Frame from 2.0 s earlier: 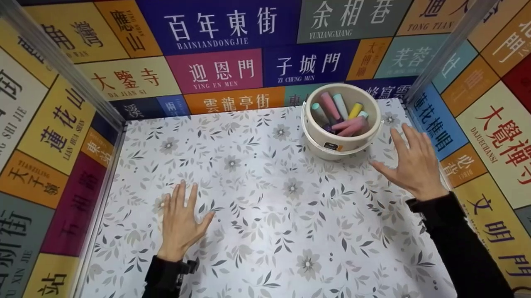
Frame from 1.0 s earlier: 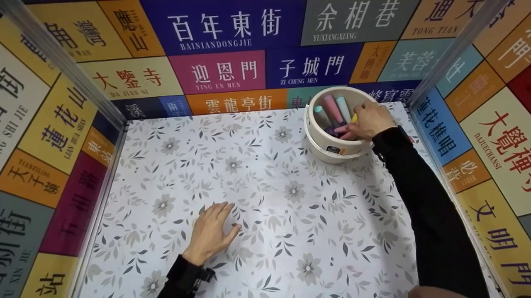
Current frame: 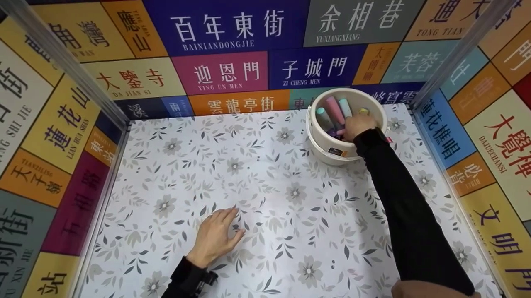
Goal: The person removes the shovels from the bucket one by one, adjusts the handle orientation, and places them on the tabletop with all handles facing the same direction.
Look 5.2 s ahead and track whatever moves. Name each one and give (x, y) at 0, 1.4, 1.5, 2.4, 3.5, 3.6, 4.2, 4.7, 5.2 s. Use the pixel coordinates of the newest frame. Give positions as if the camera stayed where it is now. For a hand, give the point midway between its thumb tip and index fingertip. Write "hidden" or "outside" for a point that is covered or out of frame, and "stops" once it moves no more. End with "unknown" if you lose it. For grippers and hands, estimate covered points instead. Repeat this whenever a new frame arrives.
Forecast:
purple shovel with pink handle: (341, 132) (353, 126) (355, 125) (371, 150) (299, 172) (295, 176) (278, 186) stops
left hand: (246, 215) (244, 216) (243, 215) (239, 216) (264, 188) (272, 186) (295, 184) stops
right hand: (351, 129) (367, 126) (375, 122) (389, 157) (313, 181) (307, 185) (292, 194) stops

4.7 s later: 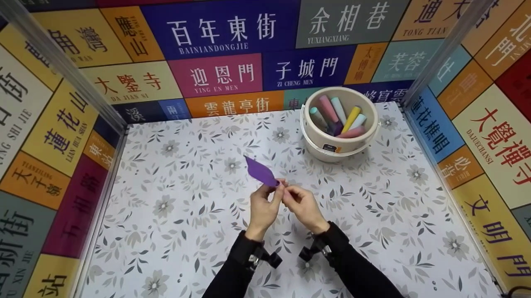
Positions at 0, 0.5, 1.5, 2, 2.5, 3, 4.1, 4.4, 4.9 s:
purple shovel with pink handle: (272, 181) (272, 181) (238, 175) (188, 167) (158, 180) (147, 195) (150, 196) stops
left hand: (289, 180) (289, 179) (254, 174) (200, 173) (170, 189) (158, 202) (158, 203) (159, 201) (176, 183)
right hand: (286, 191) (285, 190) (321, 181) (350, 183) (367, 188) (372, 195) (374, 196) (374, 196) (369, 195)

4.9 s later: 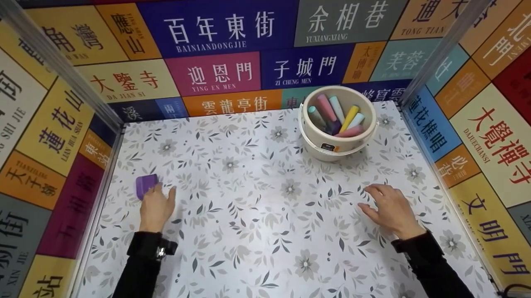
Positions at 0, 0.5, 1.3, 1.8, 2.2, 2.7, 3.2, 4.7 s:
left hand: (173, 182) (213, 192) (243, 204) (251, 205) (251, 207) (253, 208) (253, 210) (249, 208)
right hand: (367, 194) (359, 194) (355, 168) (354, 121) (350, 128) (349, 130) (347, 131) (383, 121)

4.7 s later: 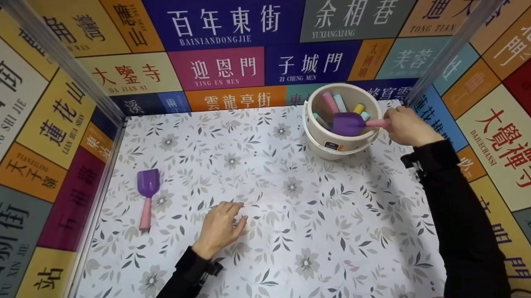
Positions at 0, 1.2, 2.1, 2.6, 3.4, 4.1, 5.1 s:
purple shovel with pink handle: (363, 124) (351, 146) (280, 161) (264, 173) (258, 174) (248, 169) (223, 176)
left hand: (250, 206) (247, 191) (277, 170) (280, 168) (277, 169) (265, 167) (232, 180)
right hand: (389, 121) (374, 158) (312, 167) (294, 176) (288, 177) (303, 181) (352, 192)

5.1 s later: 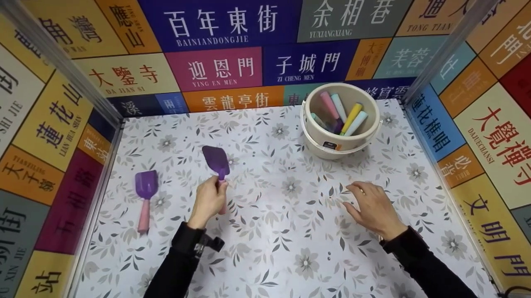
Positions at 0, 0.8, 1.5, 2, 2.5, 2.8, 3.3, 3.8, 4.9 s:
purple shovel with pink handle: (222, 176) (186, 183) (181, 187) stops
left hand: (230, 180) (196, 187) (187, 201) (187, 198) (189, 201) (189, 199) (188, 179) (214, 184) (232, 200)
right hand: (351, 191) (356, 196) (359, 196) (359, 196) (360, 195) (361, 195) (360, 193) (358, 193) (346, 172)

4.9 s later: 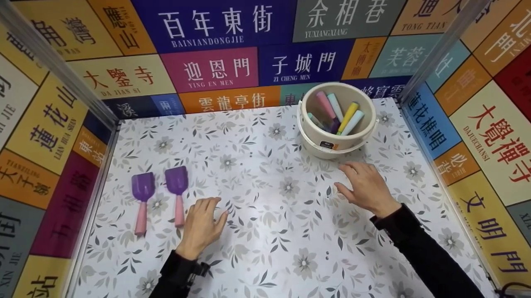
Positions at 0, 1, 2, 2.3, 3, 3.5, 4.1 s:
right hand: (343, 171) (344, 112) (325, 114) (323, 114) (320, 119) stops

